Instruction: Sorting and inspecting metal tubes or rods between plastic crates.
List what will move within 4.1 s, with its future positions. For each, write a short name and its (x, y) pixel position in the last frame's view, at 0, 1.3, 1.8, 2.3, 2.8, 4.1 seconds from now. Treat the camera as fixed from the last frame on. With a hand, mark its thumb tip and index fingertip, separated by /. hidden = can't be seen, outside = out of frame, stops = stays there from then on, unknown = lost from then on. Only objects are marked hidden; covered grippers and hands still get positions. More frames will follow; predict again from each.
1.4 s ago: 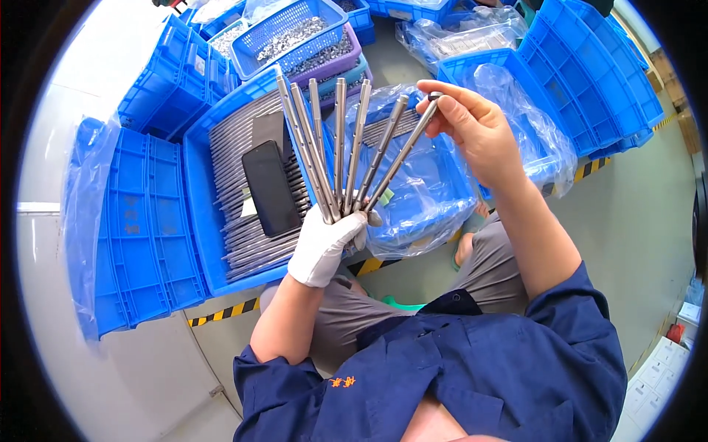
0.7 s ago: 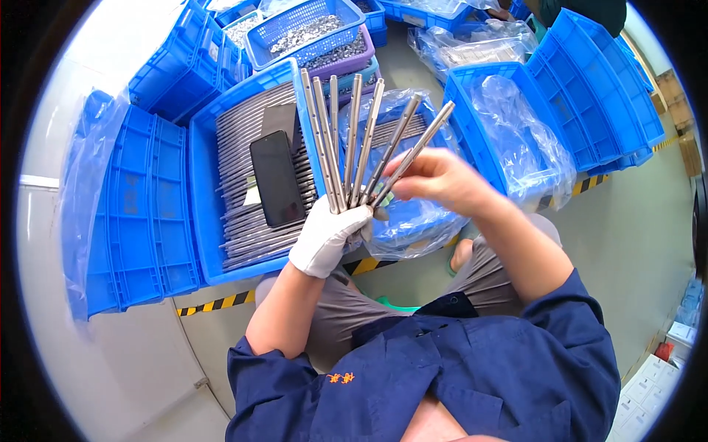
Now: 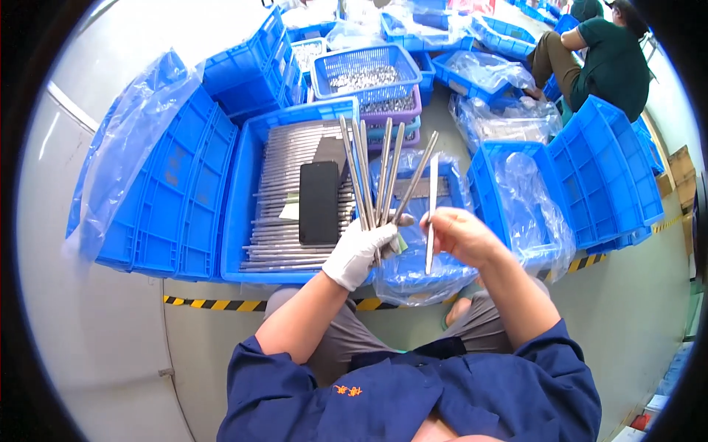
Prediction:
bundle of metal rods: (376, 199) (386, 219) (388, 221) (391, 220) (392, 219) (387, 223)
small metal ring gauge: hidden (476, 187) (475, 200) (470, 202) hidden hidden
left hand: (395, 227)/(405, 224) (396, 250)/(396, 243) (400, 253)/(400, 244) (400, 254)/(402, 246) (404, 249)/(405, 242) (404, 247)/(407, 231)
right hand: (434, 214)/(423, 225) (483, 186)/(469, 184) (477, 202)/(470, 194) (471, 207)/(465, 194) (417, 237)/(414, 224) (456, 204)/(449, 204)

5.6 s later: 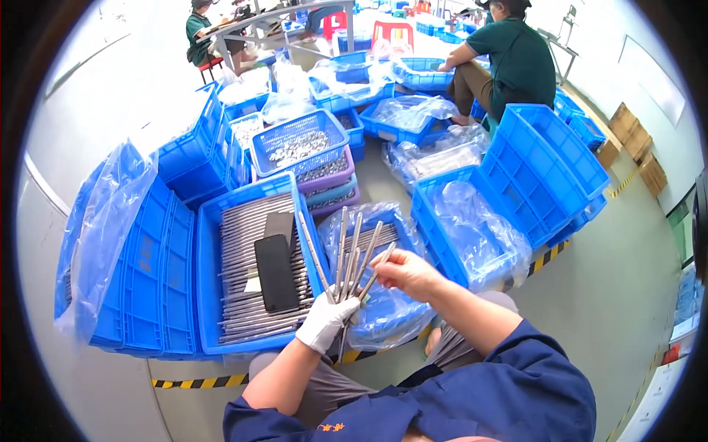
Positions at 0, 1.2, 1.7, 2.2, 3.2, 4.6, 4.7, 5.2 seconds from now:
bundle of metal rods: (344, 278) (331, 279) (344, 277) (355, 288) (337, 281) (325, 264) (326, 263) (313, 269)
single metal rod: hidden hidden hidden (388, 270) (392, 252) hidden hidden hidden
left hand: (359, 300)/(359, 292) (348, 295)/(346, 282) (351, 296)/(359, 291) (371, 301)/(374, 300) (362, 294)/(363, 275) (348, 271)/(345, 258) (347, 271)/(342, 258) (335, 279)/(329, 263)
right hand: (377, 267)/(372, 267) (354, 330)/(354, 337) (397, 237)/(390, 239) (402, 254)/(397, 246) (395, 254)/(386, 259) (434, 265)/(434, 269) (453, 259)/(456, 262) (459, 256)/(462, 257)

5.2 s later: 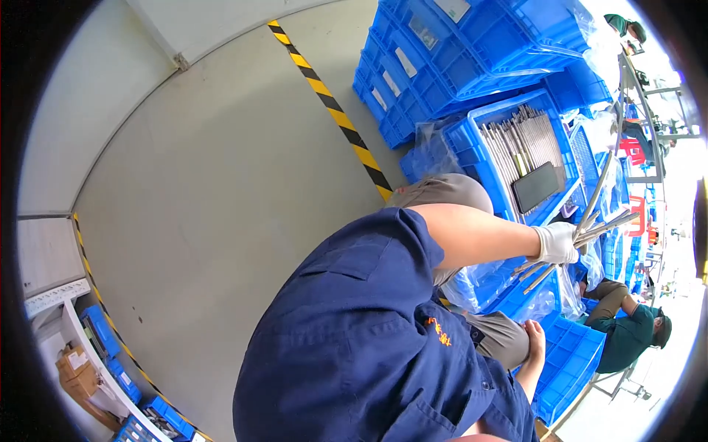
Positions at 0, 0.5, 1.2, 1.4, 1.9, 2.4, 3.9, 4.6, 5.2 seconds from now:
bundle of metal rods: (573, 239) (568, 236) (564, 237) (562, 236) (561, 237) (549, 237) (506, 298) (542, 276) (537, 266)
left hand: (573, 259)/(577, 250) (571, 257)/(574, 249) (566, 256)/(569, 250) (564, 256)/(567, 251) (563, 256)/(565, 251) (553, 257)/(557, 251) (510, 312)/(501, 308) (546, 288)/(535, 290) (541, 278)/(533, 278)
right hand: (528, 320)/(525, 322) (527, 318)/(524, 320) (525, 317)/(522, 319) (524, 318)/(521, 320) (524, 317)/(521, 319) (520, 317)/(518, 319) (493, 339)/(489, 335) (580, 296)/(578, 289) (555, 276)/(553, 270)

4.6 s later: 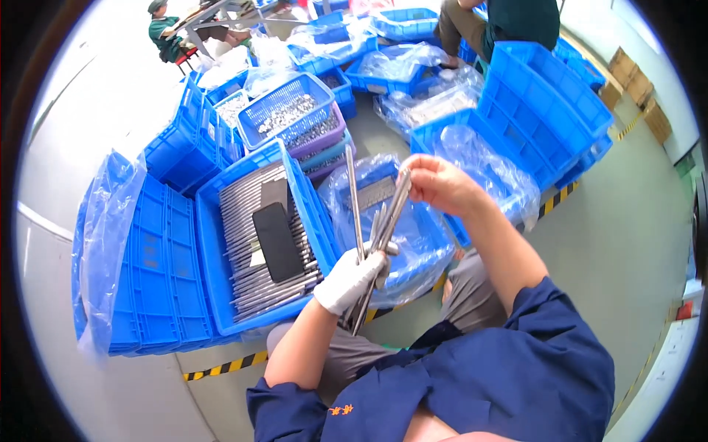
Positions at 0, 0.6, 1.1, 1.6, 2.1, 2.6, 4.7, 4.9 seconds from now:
bundle of metal rods: (373, 254) (365, 248) (350, 243) (311, 233) (389, 247) (369, 260) (370, 267) (391, 276)
left hand: (387, 253)/(397, 253) (379, 247)/(386, 244) (362, 240)/(357, 220) (329, 227)/(321, 212) (395, 268)/(407, 257) (384, 267)/(390, 257) (384, 279)/(389, 268) (399, 295)/(409, 286)
right hand: (412, 172)/(403, 172) (382, 217)/(375, 214) (368, 239)/(366, 252) (399, 316)/(392, 320) (425, 156)/(410, 158) (373, 239)/(368, 235) (403, 181)/(396, 188) (405, 172)/(398, 177)

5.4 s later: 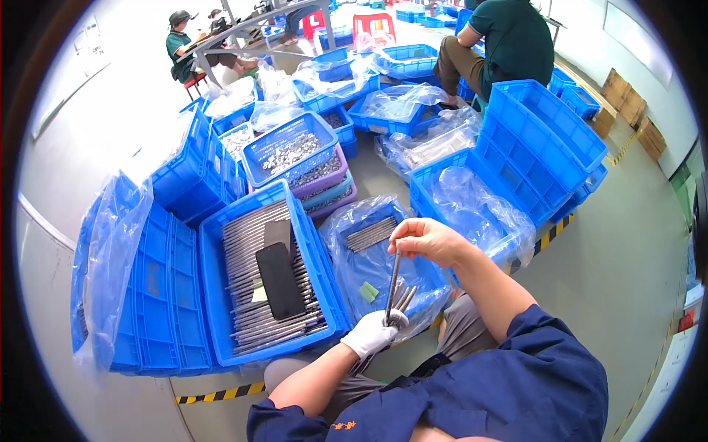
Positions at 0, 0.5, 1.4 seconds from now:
bundle of metal rods: (388, 315) (389, 314) (373, 317)
left hand: (394, 331)/(404, 324) (394, 329)/(403, 323) (389, 315)/(394, 309)
right hand: (399, 244)/(394, 242) (400, 247)/(398, 245) (369, 296)/(369, 293)

